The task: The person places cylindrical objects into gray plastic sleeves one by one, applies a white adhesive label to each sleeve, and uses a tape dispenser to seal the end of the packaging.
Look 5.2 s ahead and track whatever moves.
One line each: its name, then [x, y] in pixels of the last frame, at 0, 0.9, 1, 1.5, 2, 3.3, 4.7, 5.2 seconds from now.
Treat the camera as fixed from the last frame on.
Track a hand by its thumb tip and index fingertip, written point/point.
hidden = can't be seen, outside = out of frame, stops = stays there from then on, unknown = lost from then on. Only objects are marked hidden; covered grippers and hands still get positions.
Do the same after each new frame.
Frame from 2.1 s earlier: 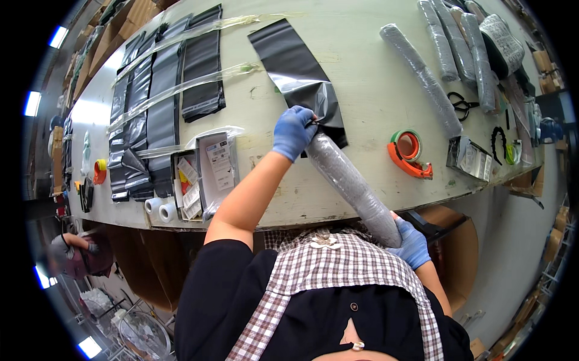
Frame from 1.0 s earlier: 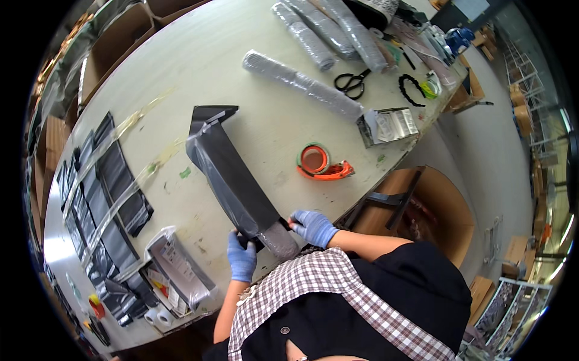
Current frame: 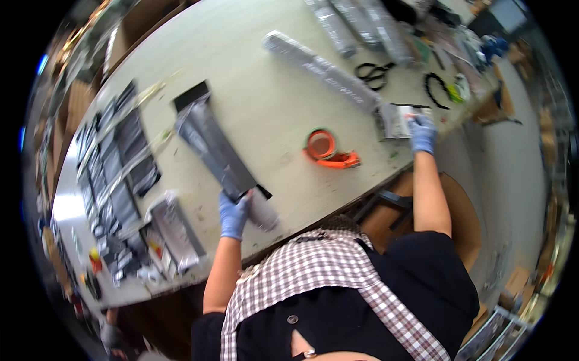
dark gray plastic sleeve: [215, 144] [209, 152] [212, 153] [200, 156] [199, 156] [248, 195] [219, 163] [219, 163]
white shipping label: [176, 230] [176, 230] [176, 230] [176, 230] [176, 230] [176, 230] [166, 231] [223, 206]
left hand: [249, 191]/[234, 184] [236, 201]/[223, 193] [242, 207]/[234, 201] [232, 217]/[233, 216] [236, 225]/[233, 220] [284, 254]/[281, 266] [176, 243]/[173, 248] [235, 245]/[218, 235]
right hand: [406, 117]/[408, 116] [265, 218]/[255, 195] [291, 236]/[282, 226] [252, 219]/[244, 205] [232, 226]/[230, 222] [304, 235]/[311, 235] [281, 213]/[275, 201] [232, 214]/[229, 199]

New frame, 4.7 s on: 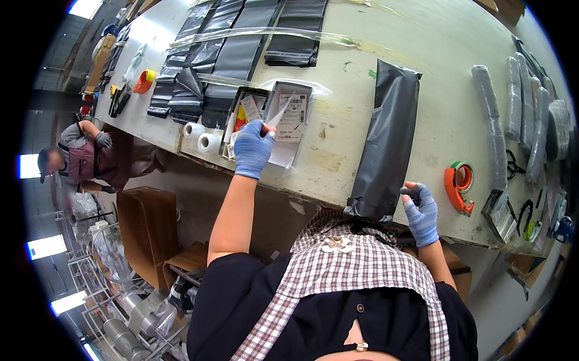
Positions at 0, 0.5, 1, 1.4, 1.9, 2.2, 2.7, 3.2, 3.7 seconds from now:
dark gray plastic sleeve: [387, 143] [387, 143] [387, 143] [387, 143] [387, 143] [387, 143] [387, 143] [387, 143] [390, 125]
white shipping label: [280, 113] [381, 150] [392, 148] [398, 148] [394, 143] [388, 138] [371, 145] [448, 124] [439, 95]
left hand: [274, 131]/[267, 132] [357, 189]/[351, 167] [360, 178]/[357, 176] [363, 175]/[360, 173] [363, 172]/[359, 171] [367, 163]/[362, 159] [366, 163]/[365, 159] [266, 211]/[264, 211] [381, 211]/[394, 190]
right hand: [403, 197]/[407, 184] [378, 162]/[383, 147] [390, 161]/[395, 147] [394, 161]/[399, 146] [391, 156]/[393, 145] [371, 172]/[372, 149] [386, 152]/[381, 148] [464, 138]/[458, 137] [455, 114]/[456, 114]

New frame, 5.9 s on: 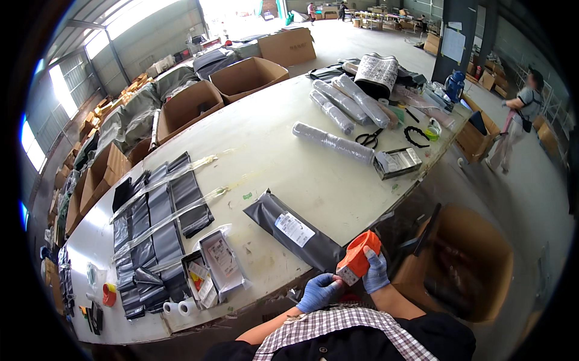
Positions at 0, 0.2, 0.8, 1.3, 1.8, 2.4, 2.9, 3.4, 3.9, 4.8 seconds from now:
dark gray plastic sleeve: [294, 233] [294, 233] [294, 233] [294, 233] [294, 233] [297, 236] [290, 240] [302, 230] [308, 225] [305, 211]
white shipping label: [294, 228] [294, 228] [294, 228] [294, 228] [294, 228] [292, 232] [283, 234] [294, 222] [301, 217] [310, 228]
orange tape dispenser: [359, 256] [358, 255] [369, 235] [380, 219] [378, 232] [361, 231] [351, 240] [363, 245] [375, 246] [354, 180]
left hand: [340, 280]/[341, 281] [336, 278]/[334, 279] [332, 283]/[329, 285] [318, 289]/[316, 291] [342, 266]/[339, 257] [323, 281]/[325, 282] [324, 292]/[324, 287] [323, 259]/[336, 245] [345, 238]/[347, 228] [341, 258]/[349, 248]
right hand: [367, 248]/[363, 242] [367, 248]/[364, 242] [379, 219]/[376, 216] [389, 204]/[390, 202] [396, 213]/[386, 208] [363, 220]/[368, 216] [354, 233]/[361, 227] [370, 236]/[372, 235] [365, 275]/[370, 242] [350, 274]/[350, 263]

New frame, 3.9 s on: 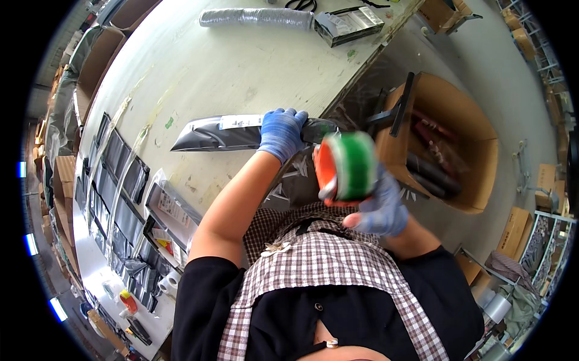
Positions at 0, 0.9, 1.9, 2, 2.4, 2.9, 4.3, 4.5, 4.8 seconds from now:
dark gray plastic sleeve: [249, 133] [228, 126] [87, 10] [87, 10] hidden hidden hidden hidden hidden
white shipping label: [242, 122] [256, 135] hidden hidden hidden hidden hidden hidden hidden
orange tape dispenser: [346, 169] [296, 58] stops
brown plastic-wrapped roll: outside outside outside outside outside outside [198, 93] [219, 78] [253, 55]
light gray plastic sleeve: hidden hidden hidden hidden hidden [108, 193] [98, 255] [71, 229] [128, 101]
left hand: [304, 135]/[302, 121] [304, 165]/[311, 150] [243, 174]/[244, 182] [244, 175]/[245, 178] [243, 179]/[242, 180] [252, 165]/[248, 166] [60, 278]/[56, 278] unknown
right hand: [338, 208]/[337, 150] [321, 184]/[318, 165] [195, 20]/[191, 9] outside outside outside [226, 93]/[226, 83] [264, 89]/[256, 75] [322, 101]/[301, 64]

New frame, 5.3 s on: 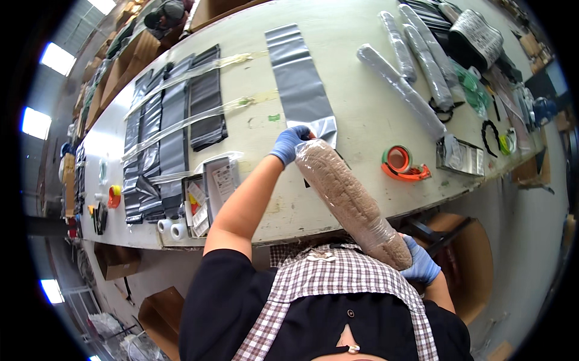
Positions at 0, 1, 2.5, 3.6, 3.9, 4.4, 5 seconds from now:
brown plastic-wrapped roll: [351, 200] [361, 203] [314, 176] [319, 202] [328, 202] [324, 214] [324, 214]
light gray plastic sleeve: [300, 86] [309, 84] [288, 80] [295, 118] [303, 115] [302, 116] [300, 122]
small white card: hidden hidden hidden [450, 148] [459, 144] [334, 203] [326, 201]
left hand: [312, 138]/[313, 138] [314, 142]/[307, 132] [286, 150]/[285, 151] [318, 186]/[303, 175] [314, 181]/[302, 165] [313, 187]/[316, 182] [312, 180]/[312, 178]
right hand: [390, 277]/[392, 234] [384, 268]/[396, 226] [323, 140]/[327, 141] [447, 146]/[451, 150] [459, 142]/[462, 143] [342, 210]/[340, 199] [335, 210]/[325, 194]

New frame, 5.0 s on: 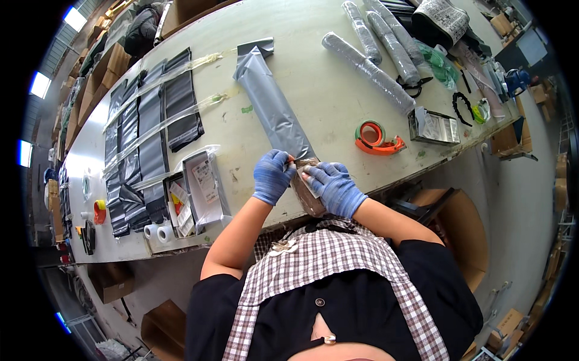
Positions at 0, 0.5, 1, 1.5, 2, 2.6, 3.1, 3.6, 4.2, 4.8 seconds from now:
light gray plastic sleeve: [273, 108] [275, 101] [274, 101] [276, 103] [277, 106] [271, 112] [276, 122] [273, 119] [271, 114] [283, 150]
left hand: [291, 162]/[291, 160] [292, 160]/[291, 157] [291, 165]/[286, 157] [290, 167]/[277, 157] [289, 180]/[289, 174] [290, 204]/[288, 204] [290, 211]/[286, 206] [275, 219]/[277, 206] [271, 161]/[271, 155] [289, 207]/[287, 200]
right hand: [317, 189]/[305, 174] [314, 197]/[301, 169] [294, 187]/[298, 160] [301, 185]/[302, 161] [315, 222]/[315, 210] [297, 190]/[291, 176] [300, 211]/[300, 205] [325, 164]/[317, 147] [304, 153]/[302, 149] [319, 182]/[323, 177]

